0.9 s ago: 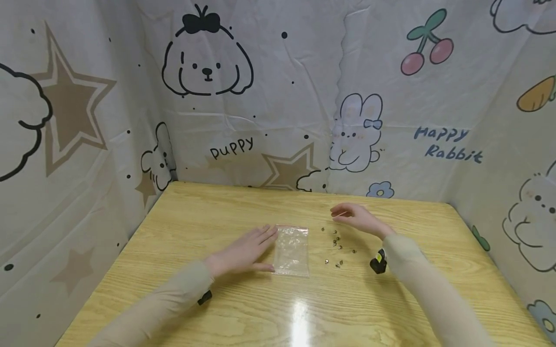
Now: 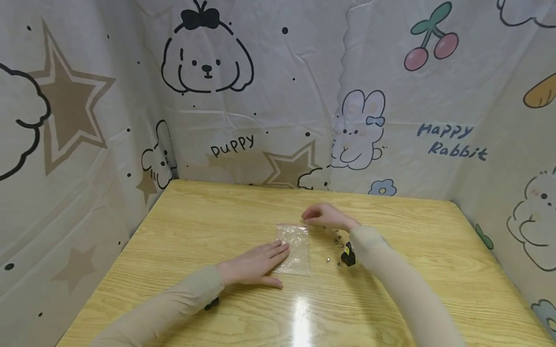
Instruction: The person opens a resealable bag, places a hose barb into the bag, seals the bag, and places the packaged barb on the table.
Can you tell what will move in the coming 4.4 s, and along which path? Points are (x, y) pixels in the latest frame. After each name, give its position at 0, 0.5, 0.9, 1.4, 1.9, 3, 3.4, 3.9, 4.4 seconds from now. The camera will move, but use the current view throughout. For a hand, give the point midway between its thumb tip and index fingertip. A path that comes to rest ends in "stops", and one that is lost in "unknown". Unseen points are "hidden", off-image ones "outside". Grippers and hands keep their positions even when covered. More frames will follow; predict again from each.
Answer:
left hand: (286, 264) (286, 259) (284, 257) (284, 259) (281, 254) (289, 252) (293, 244) stops
right hand: (303, 219) (301, 224) (302, 227) (302, 229) (305, 238) (305, 245) (304, 245) (300, 244) (299, 243)

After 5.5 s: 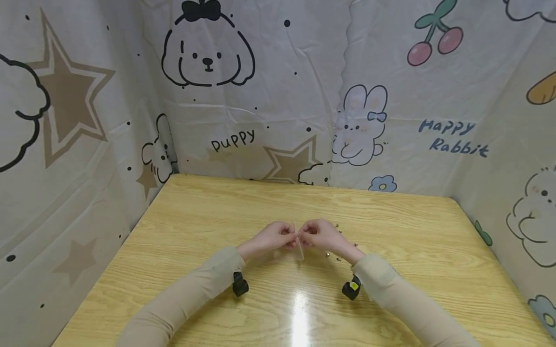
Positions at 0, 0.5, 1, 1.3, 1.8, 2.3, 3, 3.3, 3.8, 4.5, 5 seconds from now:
clear resealable plastic bag: (292, 249) (295, 245) (295, 245) (295, 246) (295, 245) (296, 242) (294, 240) (294, 241) (293, 242) (296, 239) (293, 236)
left hand: (296, 236) (296, 233) (297, 230) (297, 230) (292, 231) (286, 229) (280, 229) (287, 228) (293, 219) (300, 230) (300, 226)
right hand: (299, 234) (298, 233) (298, 230) (299, 231) (301, 230) (305, 228) (311, 228) (309, 227) stops

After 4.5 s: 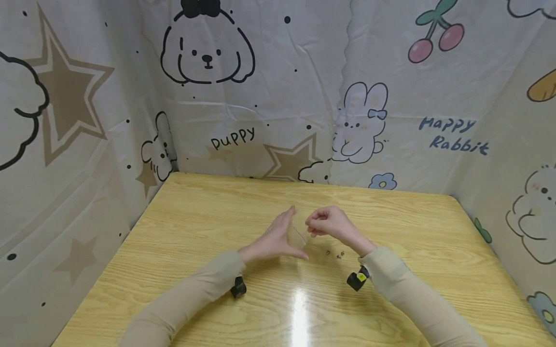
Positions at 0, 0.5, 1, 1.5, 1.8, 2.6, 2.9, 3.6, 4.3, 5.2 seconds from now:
small metal hose barb: hidden hidden hidden hidden hidden (355, 242) (355, 242) (356, 242) (353, 233) (313, 213)
right hand: (306, 222) (309, 222) (308, 222) (309, 222) (310, 220) (343, 220) (348, 230) (353, 240) (351, 232) (312, 215)

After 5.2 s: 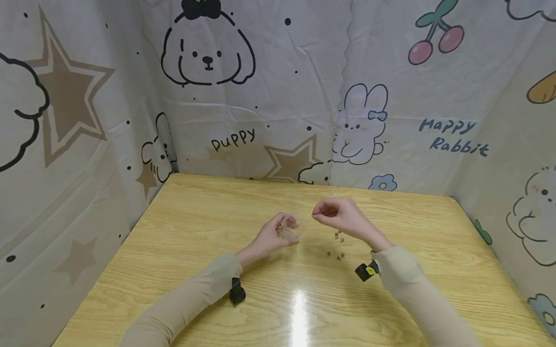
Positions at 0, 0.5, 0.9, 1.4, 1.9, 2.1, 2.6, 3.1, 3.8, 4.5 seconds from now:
small metal hose barb: (313, 215) (298, 221) hidden hidden hidden hidden hidden hidden hidden hidden
small metal hose barb: (340, 231) (340, 231) (340, 231) (340, 231) (340, 231) (340, 231) (340, 230) (335, 220) (305, 215) hidden
right hand: (312, 216) (299, 219) (306, 214) (329, 216) (339, 228) (339, 229) (339, 229) (334, 219) (306, 214) (312, 211)

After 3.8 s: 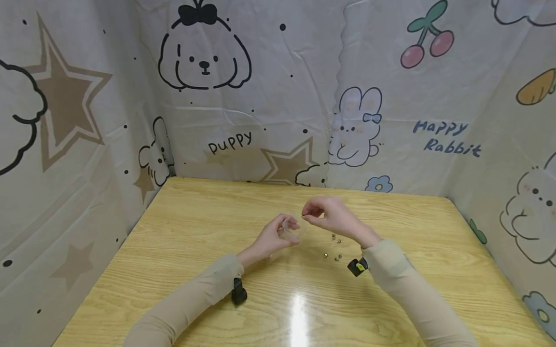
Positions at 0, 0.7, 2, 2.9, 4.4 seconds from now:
small metal hose barb: hidden hidden (333, 226) (323, 218) hidden
right hand: (303, 216) (309, 212) (332, 225) (321, 217) (319, 221)

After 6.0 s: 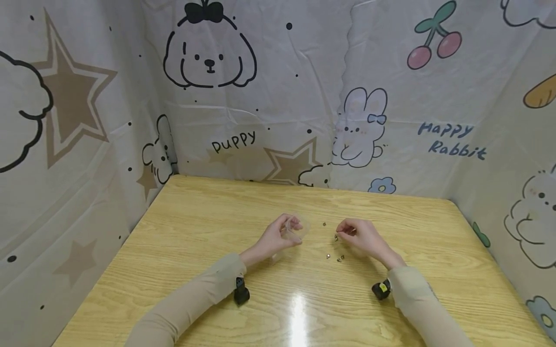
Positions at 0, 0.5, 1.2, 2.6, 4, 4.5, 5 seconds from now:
small metal hose barb: (337, 232) (323, 222) (303, 222) hidden hidden hidden hidden
small metal hose barb: (336, 236) (336, 236) hidden (336, 235) (324, 222) (303, 221) hidden
right hand: (335, 232) (322, 221) (304, 219) (336, 231) (323, 220) (304, 219) (309, 218)

